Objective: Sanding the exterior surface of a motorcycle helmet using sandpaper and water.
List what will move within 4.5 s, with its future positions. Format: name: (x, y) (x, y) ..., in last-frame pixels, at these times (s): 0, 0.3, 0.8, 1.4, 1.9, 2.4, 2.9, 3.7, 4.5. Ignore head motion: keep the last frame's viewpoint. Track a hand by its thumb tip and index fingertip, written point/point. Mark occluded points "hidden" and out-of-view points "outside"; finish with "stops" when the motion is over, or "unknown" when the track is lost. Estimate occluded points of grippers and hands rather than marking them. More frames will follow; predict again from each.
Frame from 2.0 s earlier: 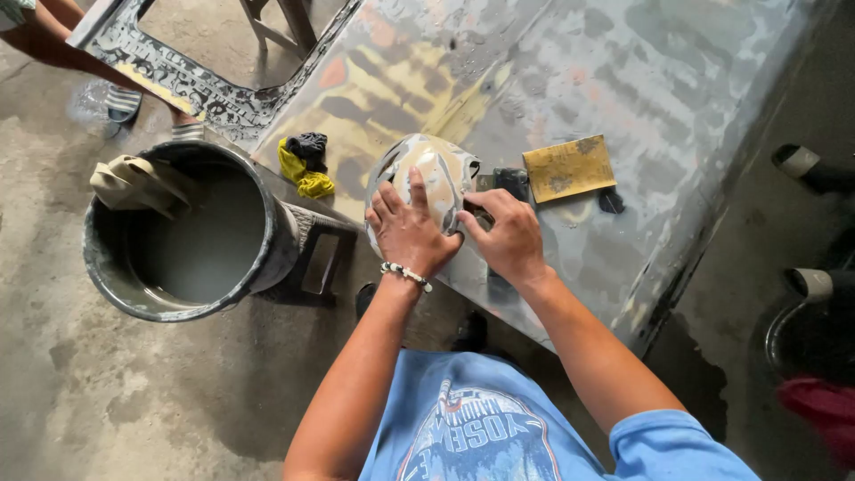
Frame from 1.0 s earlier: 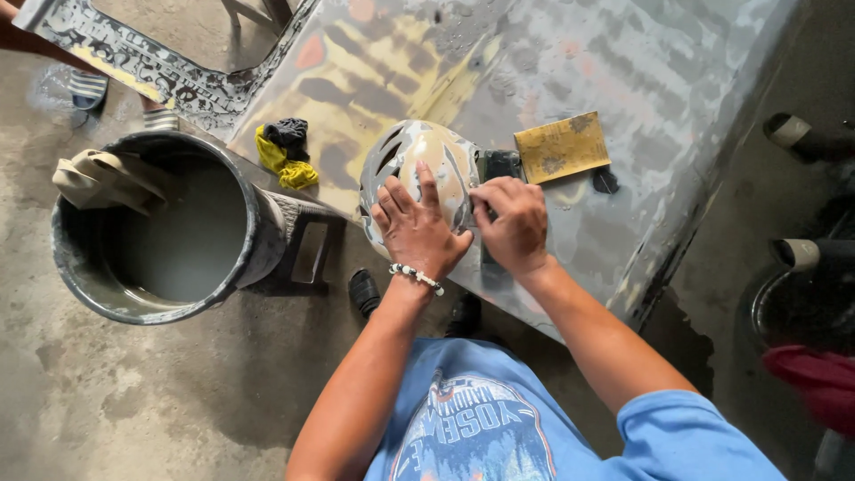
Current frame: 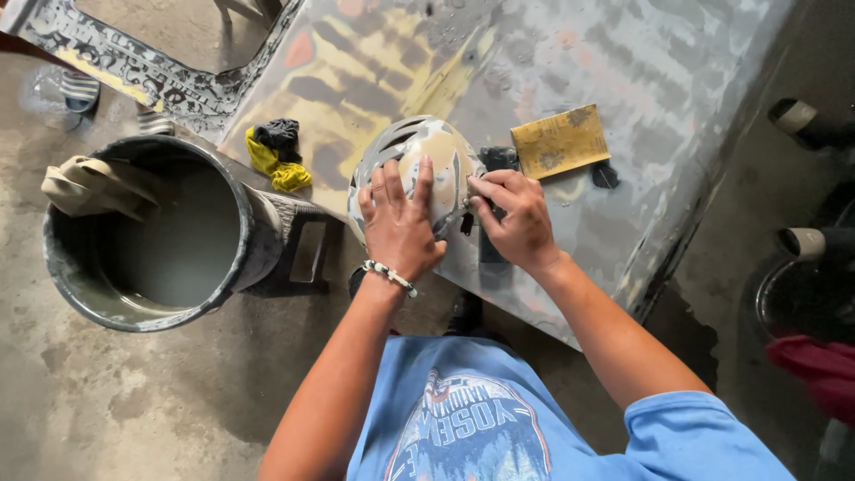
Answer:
beige and white helmet: (415, 180) (409, 175) (391, 175) (390, 145) (399, 163) (400, 178) (395, 175) (391, 164) (377, 155)
folded dark sandpaper piece: (481, 195) (467, 201) (429, 153) (436, 145) (466, 155) (447, 219) (430, 175) (428, 172) (413, 166)
left hand: (440, 239)/(422, 156) (406, 240)/(405, 150) (399, 157)/(388, 141) (402, 148)/(406, 156) (398, 154)/(393, 160) (406, 181)/(421, 176) (424, 175)/(420, 169) (417, 169)/(409, 148) (390, 150)/(353, 139)
right hand: (473, 203)/(472, 182) (461, 221)/(450, 183) (432, 175)/(416, 141) (438, 175)/(426, 132) (469, 164)/(468, 153) (442, 209)/(433, 200) (432, 180)/(430, 162) (441, 179)/(431, 154) (407, 181)/(391, 150)

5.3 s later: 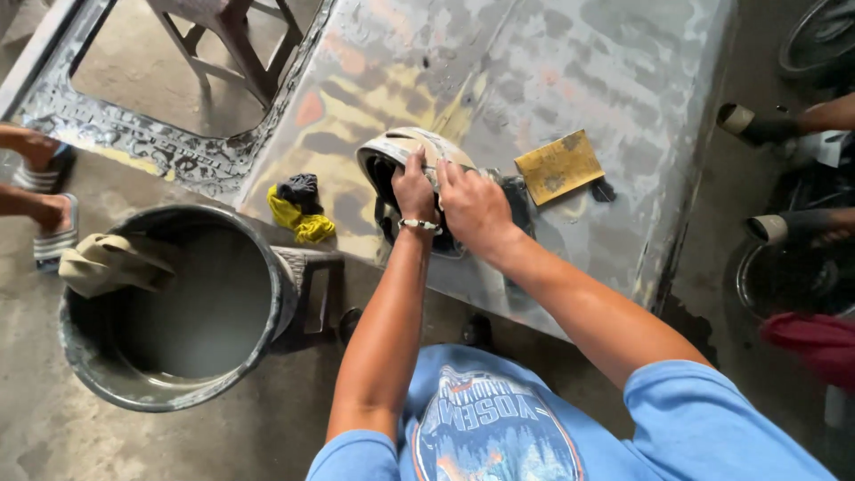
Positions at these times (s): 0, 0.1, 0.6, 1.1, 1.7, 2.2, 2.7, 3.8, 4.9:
beige and white helmet: (422, 187) (424, 186) (418, 184) (417, 179) (420, 181) (420, 183) (423, 179) (440, 172) (448, 196)
left hand: (418, 155)/(427, 158) (436, 156)/(425, 146) (428, 150)/(428, 146) (426, 150)/(434, 150) (432, 148)/(438, 144) (436, 148)/(440, 147) (442, 145)/(448, 149) (455, 173)/(451, 160) (439, 151)/(442, 163)
right hand: (447, 198)/(442, 162) (446, 212)/(440, 173) (446, 206)/(437, 172) (456, 188)/(449, 162) (454, 208)/(448, 173) (453, 217)/(449, 185) (457, 216)/(456, 182) (472, 204)/(472, 162) (461, 205)/(456, 171)

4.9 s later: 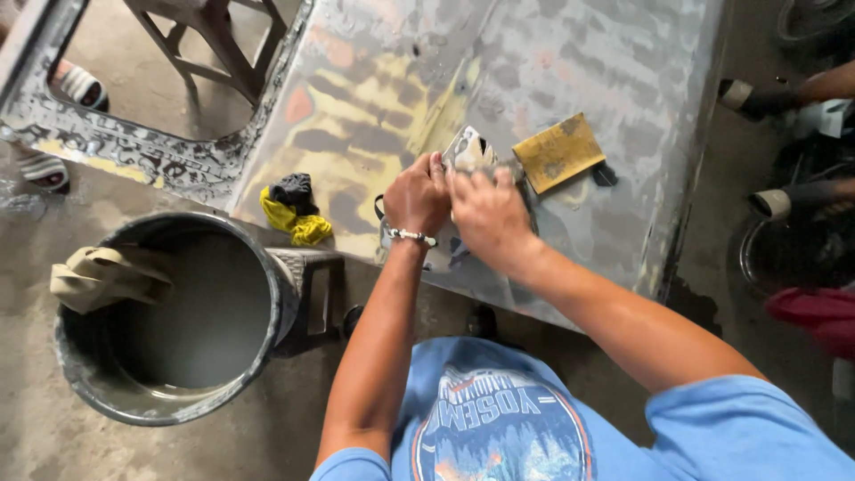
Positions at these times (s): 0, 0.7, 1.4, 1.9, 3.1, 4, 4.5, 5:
folded dark sandpaper piece: (486, 175) (485, 147) (489, 152) (483, 159) (479, 158) (479, 159) (478, 174) (487, 155)
left hand: (436, 151)/(439, 163) (443, 156)/(441, 173) (439, 155)/(438, 171) (438, 154)/(437, 164) (433, 162)/(432, 159) (432, 146)/(431, 153) (436, 150)/(430, 151) (459, 165)/(436, 160)
right hand: (460, 207)/(454, 171) (462, 173)/(458, 145) (462, 170)/(461, 154) (467, 191)/(454, 159) (456, 171)/(451, 151) (468, 189)/(460, 149) (466, 213)/(454, 174) (479, 170)/(474, 142)

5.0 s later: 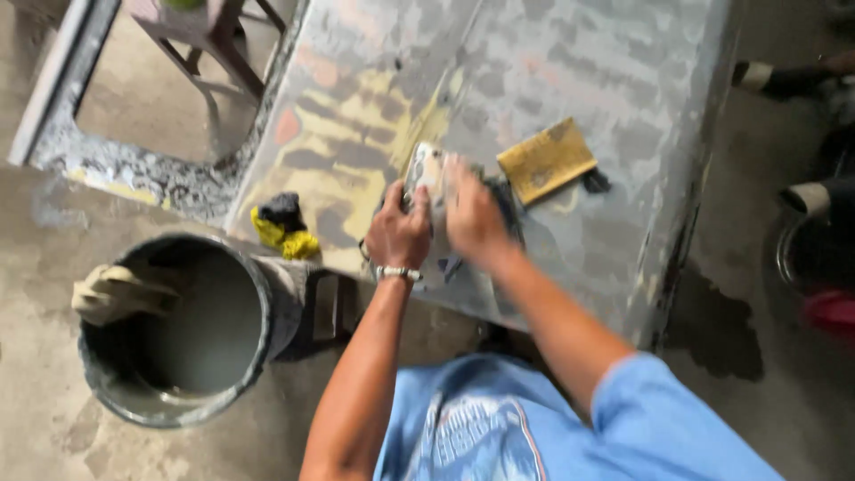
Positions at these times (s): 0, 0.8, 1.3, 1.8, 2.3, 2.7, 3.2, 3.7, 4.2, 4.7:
beige and white helmet: (426, 216) (429, 220) (419, 216) (423, 222) (427, 227) (430, 226) (429, 226) (429, 226) (420, 227) (423, 234)
folded dark sandpaper piece: (464, 176) (452, 168) (451, 186) (447, 161) (475, 169) (477, 177) (476, 185) (464, 200) (454, 185) (480, 169)
left hand: (429, 192)/(412, 185) (418, 193)/(404, 188) (416, 204)/(404, 195) (416, 212)/(401, 203) (445, 199)/(415, 183) (446, 179)/(417, 185) (445, 181)/(422, 187) (424, 170)/(427, 183) (419, 169)/(424, 179) (412, 176)/(417, 187)
right hand: (455, 192)/(451, 163) (446, 176)/(442, 154) (448, 220)/(433, 182) (449, 169)/(438, 155) (479, 173)/(469, 175) (474, 183)/(460, 183) (468, 189)/(460, 169) (462, 228)/(439, 184) (453, 227)/(440, 187) (494, 155)/(480, 155)

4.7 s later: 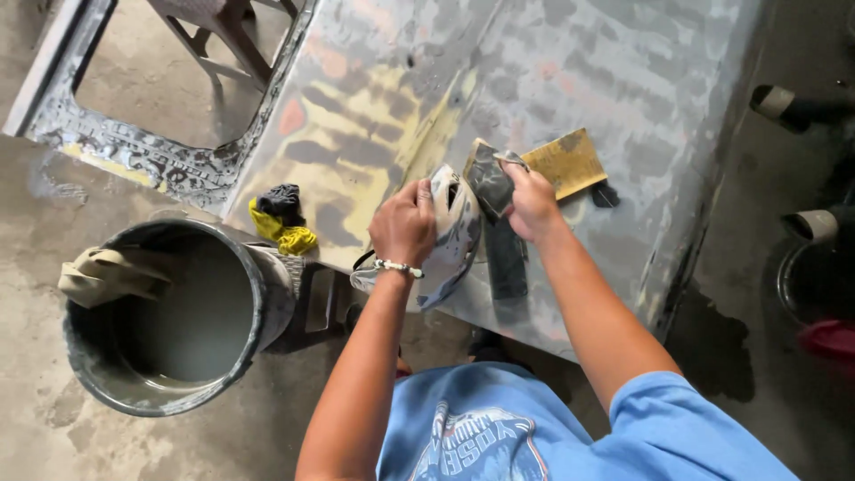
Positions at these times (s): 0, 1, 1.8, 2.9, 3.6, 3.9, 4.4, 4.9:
folded dark sandpaper piece: (490, 175) (485, 178) (466, 213) (462, 195) (468, 223) (469, 215) (475, 221) (467, 203)
left hand: (421, 179)/(425, 189) (436, 189)/(428, 172) (431, 175)/(433, 181) (434, 179)/(434, 191) (427, 178)/(429, 187) (432, 181)/(431, 191) (433, 177)/(434, 188) (435, 184)/(432, 195)
right hand: (506, 162)/(491, 160) (475, 183)/(484, 180) (456, 236)/(446, 202) (464, 211)/(451, 176) (461, 237)/(445, 193) (458, 229)/(449, 187) (452, 248)/(447, 216) (449, 238)/(451, 211)

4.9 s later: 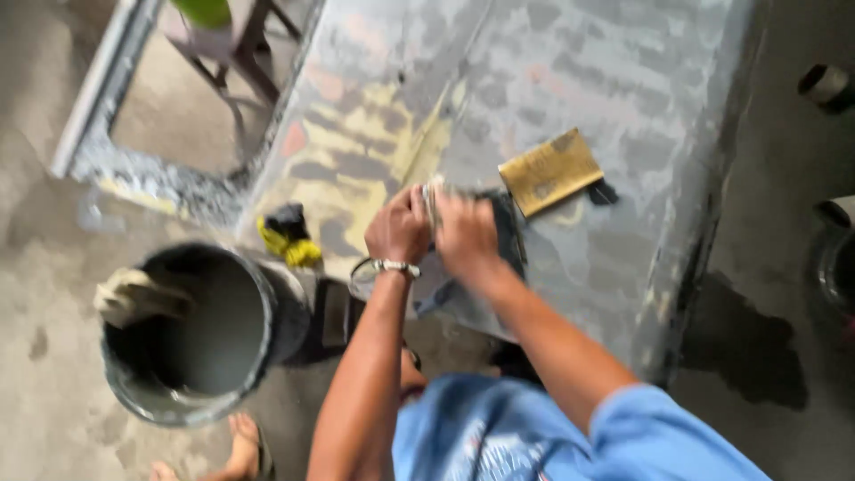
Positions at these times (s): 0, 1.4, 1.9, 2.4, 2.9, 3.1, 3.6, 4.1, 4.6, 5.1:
beige and white helmet: (417, 249) (413, 244) (415, 249) (418, 245) (412, 246) (416, 252) (414, 255) (401, 235) stops
folded dark sandpaper piece: (452, 200) (444, 193) (437, 195) (447, 215) (440, 222) (419, 186) (440, 223) (429, 208) (449, 186) (448, 194)
left hand: (416, 184)/(418, 196) (403, 189)/(410, 196) (401, 194)/(406, 195) (394, 204)/(395, 202) (388, 209)/(389, 200) (398, 213)/(396, 202) (388, 221)/(384, 208) (376, 226)/(375, 205) (410, 210)/(393, 186) (411, 210)/(404, 187)
right hand: (437, 235)/(437, 210) (434, 222)/(425, 195) (428, 220)/(419, 195) (423, 240)/(412, 205) (426, 258)/(414, 220) (418, 213)/(413, 181) (421, 253)/(410, 216) (430, 223)/(419, 196) (426, 201)/(424, 169) (427, 204)/(428, 171)

